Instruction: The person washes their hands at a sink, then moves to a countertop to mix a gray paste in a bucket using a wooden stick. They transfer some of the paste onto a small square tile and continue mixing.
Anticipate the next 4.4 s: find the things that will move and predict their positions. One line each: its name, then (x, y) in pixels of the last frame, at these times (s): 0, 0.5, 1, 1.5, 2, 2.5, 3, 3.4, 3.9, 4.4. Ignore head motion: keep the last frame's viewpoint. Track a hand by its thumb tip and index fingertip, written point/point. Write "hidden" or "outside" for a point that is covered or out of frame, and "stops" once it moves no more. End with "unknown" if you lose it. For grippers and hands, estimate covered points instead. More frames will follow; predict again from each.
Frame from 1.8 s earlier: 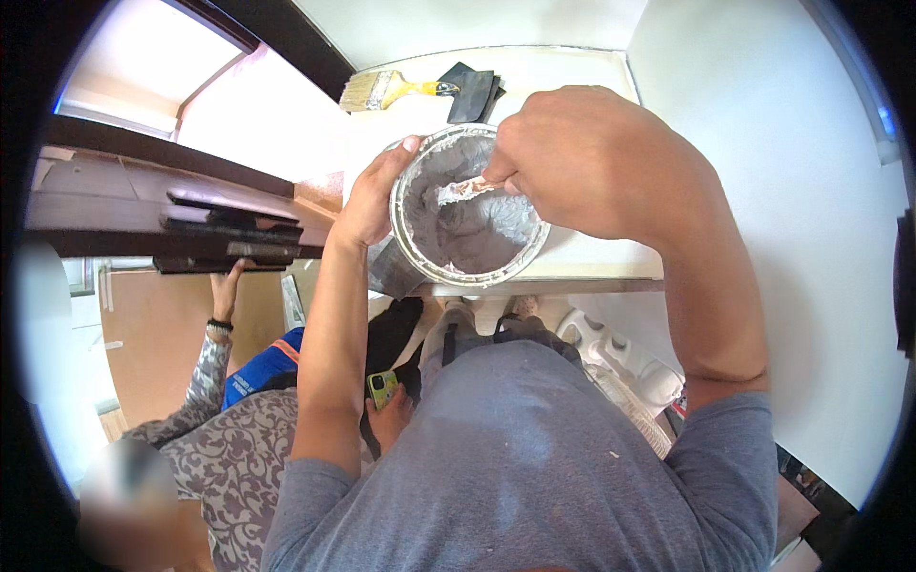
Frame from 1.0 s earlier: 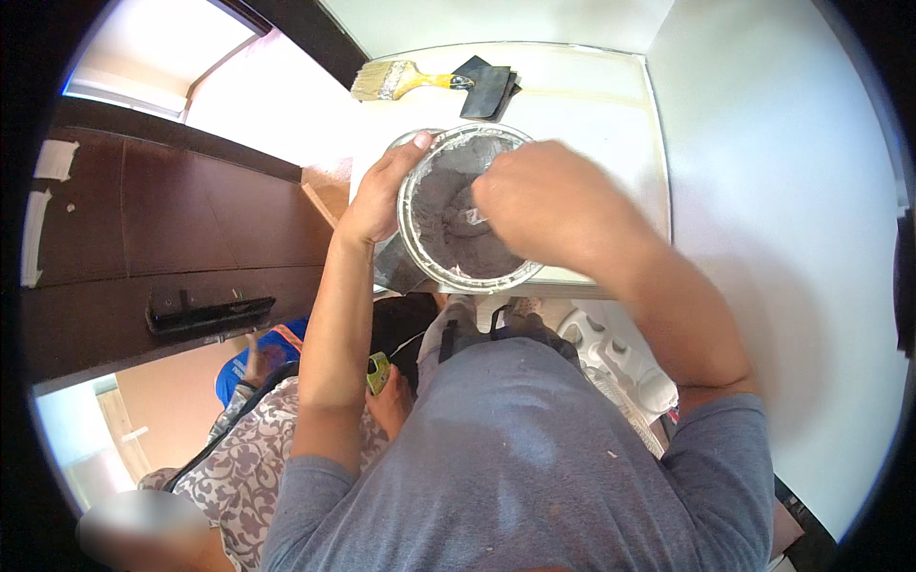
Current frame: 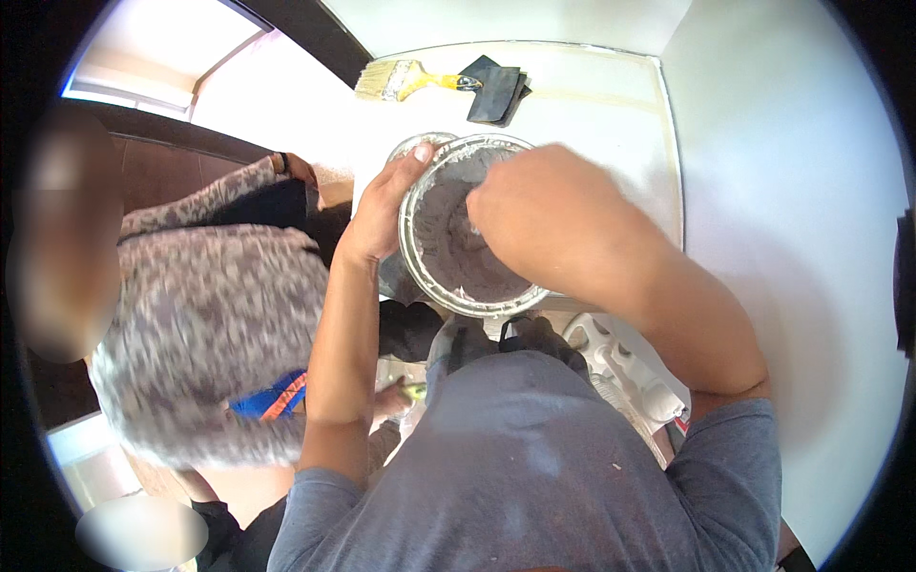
left hand: (419, 142)/(449, 149) (391, 213)/(415, 181) (397, 215)/(420, 182) (393, 220)/(417, 184) (394, 224)/(419, 187) (396, 222)/(421, 186) (400, 221)/(422, 184) stops
right hand: (510, 219)/(517, 222) (556, 244)/(532, 229) (505, 252)/(502, 234) (508, 236)/(504, 228) (525, 226)/(524, 225) (523, 224)/(517, 221) (521, 237)/(508, 222) (526, 221)/(516, 195) (530, 191)/(514, 176) (522, 191)/(515, 182)

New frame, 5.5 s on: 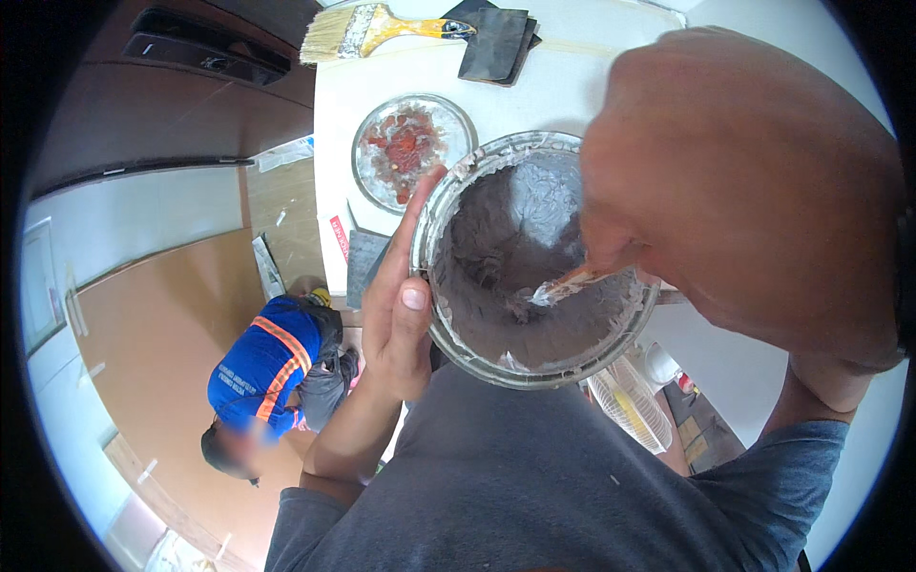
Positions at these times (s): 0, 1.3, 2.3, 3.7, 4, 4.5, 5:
metal can of gray paste: (535, 260) (521, 290) (515, 289) (554, 288) (543, 269) (535, 304) (540, 307)
wooden mixing stick: (572, 282) hidden (532, 294) (533, 407) (507, 370) (455, 372) (454, 417)
left hand: (414, 288)/(428, 188) (423, 295)/(440, 190) (433, 290)/(436, 186) (656, 237)/(665, 245) (558, 168)/(585, 160) (517, 197)/(563, 180) (514, 189)/(567, 181)
right hand: (655, 230)/(621, 169) (554, 247)/(531, 236) (609, 246)/(582, 215) (647, 550)/(582, 466) (523, 548)/(530, 459) (403, 500)/(448, 455) (397, 522)/(435, 475)

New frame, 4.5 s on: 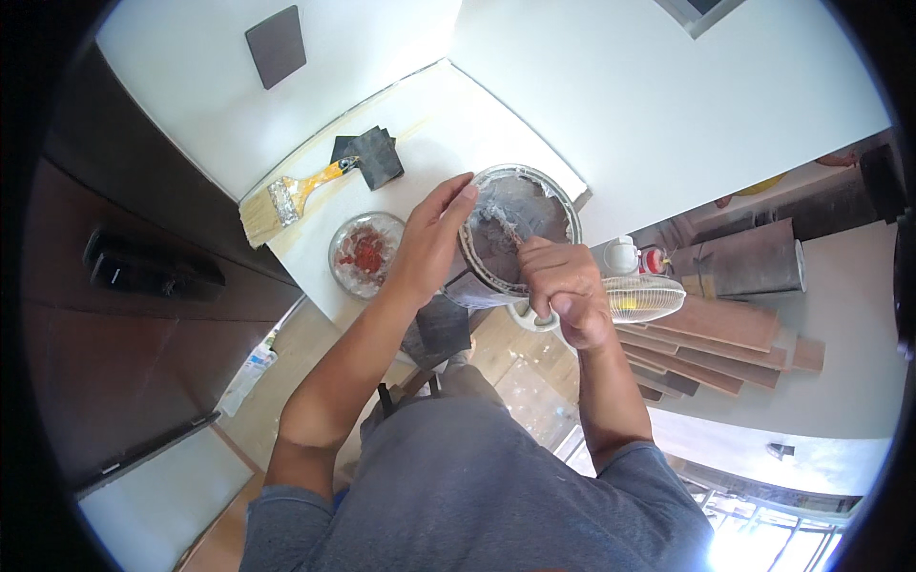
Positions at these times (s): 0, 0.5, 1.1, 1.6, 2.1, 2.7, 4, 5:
wooden mixing stick: (512, 236) (530, 242) (518, 238) (521, 244) (523, 237) (526, 229) hidden (518, 238)
right hand: (562, 306)/(557, 309) (575, 317)/(564, 319) (558, 257)/(540, 246) (554, 272)/(558, 276) (521, 266)/(521, 268) (557, 267)/(555, 265) (554, 259)/(553, 262) (554, 242)/(552, 245)

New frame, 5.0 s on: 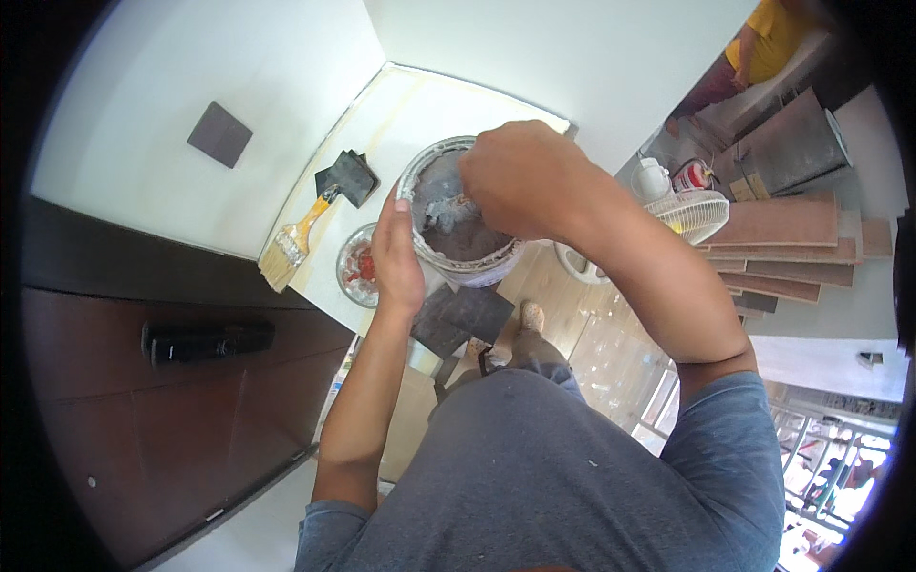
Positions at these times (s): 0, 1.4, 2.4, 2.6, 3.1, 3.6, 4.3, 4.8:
metal can of gray paste: (458, 212) (455, 218) (470, 214) (471, 212) (474, 210) (427, 210) (451, 186) (463, 187)
left hand: (398, 200)/(407, 178) (399, 201)/(409, 180) (411, 196)/(419, 177) (412, 198)/(420, 176) (402, 208)/(398, 193) (356, 167)/(363, 159) (387, 131)/(393, 119) (404, 103)/(421, 99)
right hand: (499, 194)/(503, 198) (486, 219)/(493, 222) (500, 207)/(501, 202) (507, 214)/(503, 208) (477, 221)/(487, 213) (429, 206)/(435, 186) (436, 187)/(448, 169) (457, 153)/(464, 148)

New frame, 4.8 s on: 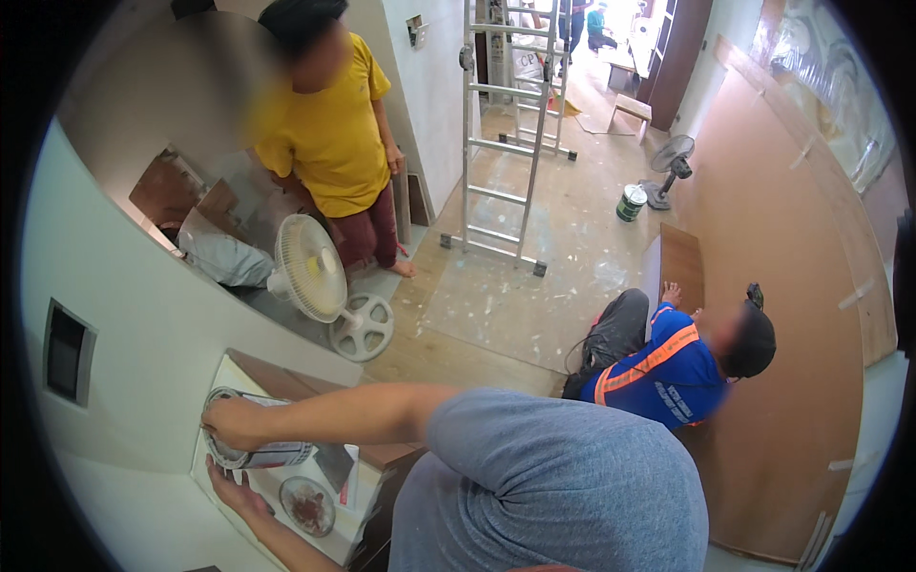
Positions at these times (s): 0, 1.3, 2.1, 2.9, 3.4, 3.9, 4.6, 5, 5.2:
wooden mixing stick: hidden (217, 407) (212, 423) (229, 478) stops
dark square metal scraper: (339, 465) (339, 465) (339, 465) (339, 465) (334, 435) (304, 428) (345, 467) (414, 465) (481, 485)
gray square metal scraper: (324, 430) (324, 430) (324, 430) (324, 430) (316, 419) (300, 415) (401, 435) (439, 498) (492, 473)
left hand: (204, 461)/(209, 452) (210, 459)/(216, 447) (207, 444)/(220, 427) (218, 468)/(224, 447) (210, 466)/(216, 449) (286, 507)/(281, 490) (339, 463)/(346, 452) (386, 468)/(402, 457) (449, 482)/(464, 472)
right hand: (217, 432)/(218, 428) (230, 420)/(230, 415) (209, 421)/(213, 424) (201, 391)/(211, 391) (342, 413)/(333, 390) (334, 381)/(333, 388) (430, 425)/(438, 394) (463, 501)/(434, 486) (515, 476)/(493, 463)

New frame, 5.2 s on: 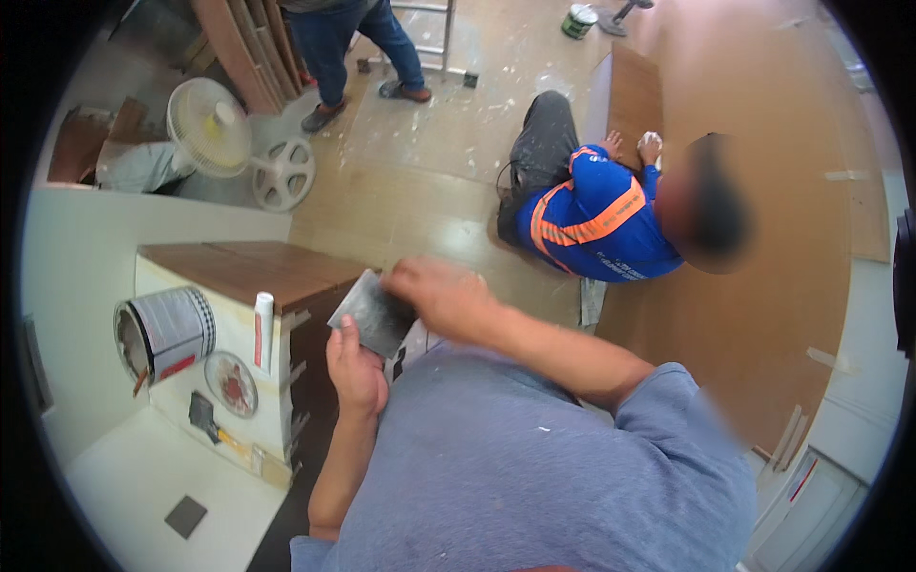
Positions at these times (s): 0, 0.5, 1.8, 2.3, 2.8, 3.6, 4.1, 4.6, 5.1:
dark square metal scraper: (374, 315) (348, 351) (326, 365) (324, 352) (318, 331) (203, 407) (188, 350) (193, 272) (210, 264)
gray square metal scraper: (368, 294) (493, 213) (473, 263) (449, 272) (286, 286) (165, 346) (146, 257) (200, 178) (188, 288)
left hand: (339, 314)/(358, 300) (337, 326)/(365, 314) (297, 336)/(360, 314) (320, 341)/(344, 307) (318, 321)/(324, 288) (224, 377)/(238, 346) (205, 356)/(199, 330) (195, 290)/(195, 270) (237, 285)/(237, 272)
right hand: (417, 301)/(389, 284) (508, 231)/(485, 208) (504, 274)/(487, 245) (476, 282)/(452, 254) (354, 301)/(314, 276) (222, 288)/(231, 319) (196, 235)/(201, 223) (232, 198)/(238, 180) (241, 303)/(210, 283)

